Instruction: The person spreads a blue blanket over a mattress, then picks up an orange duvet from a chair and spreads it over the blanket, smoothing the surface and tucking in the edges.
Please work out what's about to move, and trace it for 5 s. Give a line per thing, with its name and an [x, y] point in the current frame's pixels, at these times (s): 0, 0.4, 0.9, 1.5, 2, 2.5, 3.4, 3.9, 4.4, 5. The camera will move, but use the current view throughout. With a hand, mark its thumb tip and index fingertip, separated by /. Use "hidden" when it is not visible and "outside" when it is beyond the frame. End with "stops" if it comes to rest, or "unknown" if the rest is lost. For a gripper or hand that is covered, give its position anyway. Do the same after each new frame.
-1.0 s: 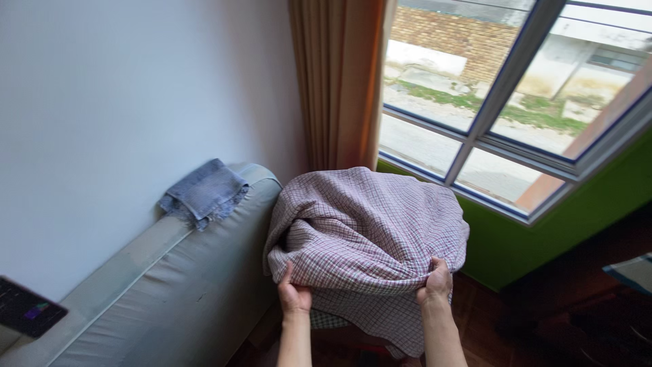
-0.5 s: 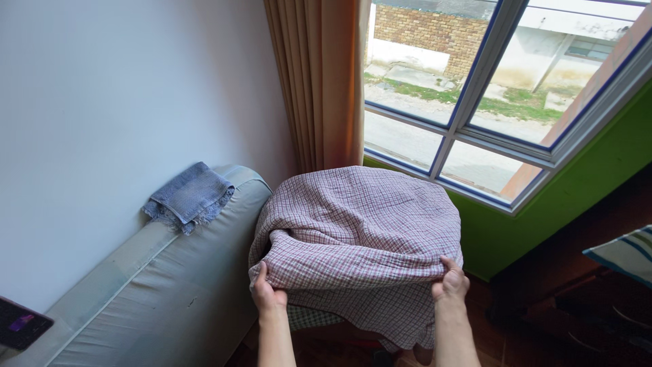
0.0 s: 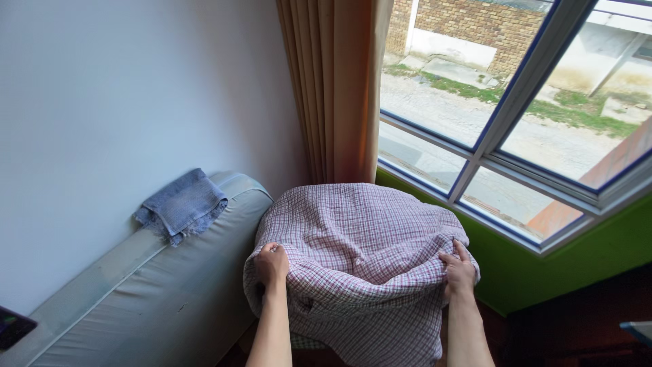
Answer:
pink and white plaid quilt: [362, 267] [357, 254] [353, 247] [357, 250] [363, 262] [362, 256] [362, 283] [354, 364] outside outside
left hand: [275, 246]/[276, 240] [297, 235]/[282, 252] [287, 249]/[285, 252] [277, 257]/[274, 254] [282, 269]/[266, 265] [274, 236]/[276, 255] [263, 291]/[274, 278] [229, 318]/[252, 300] outside outside
right hand: [442, 255]/[454, 241] [418, 235]/[422, 235] [406, 232]/[406, 228] [431, 256]/[434, 252] [433, 255]/[431, 254] [425, 225]/[426, 245] [459, 301]/[454, 290] outside outside unknown

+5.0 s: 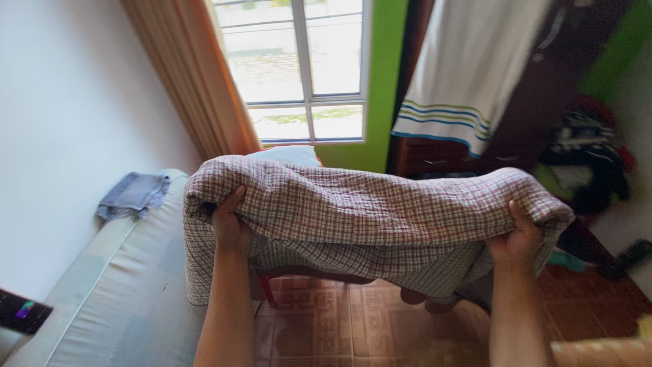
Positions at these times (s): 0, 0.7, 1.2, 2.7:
pink and white plaid quilt: [372, 219] outside hidden outside
left hand: [241, 189]/[242, 176] [533, 271]/[542, 250] outside outside
right hand: [515, 201]/[510, 188] outside unknown

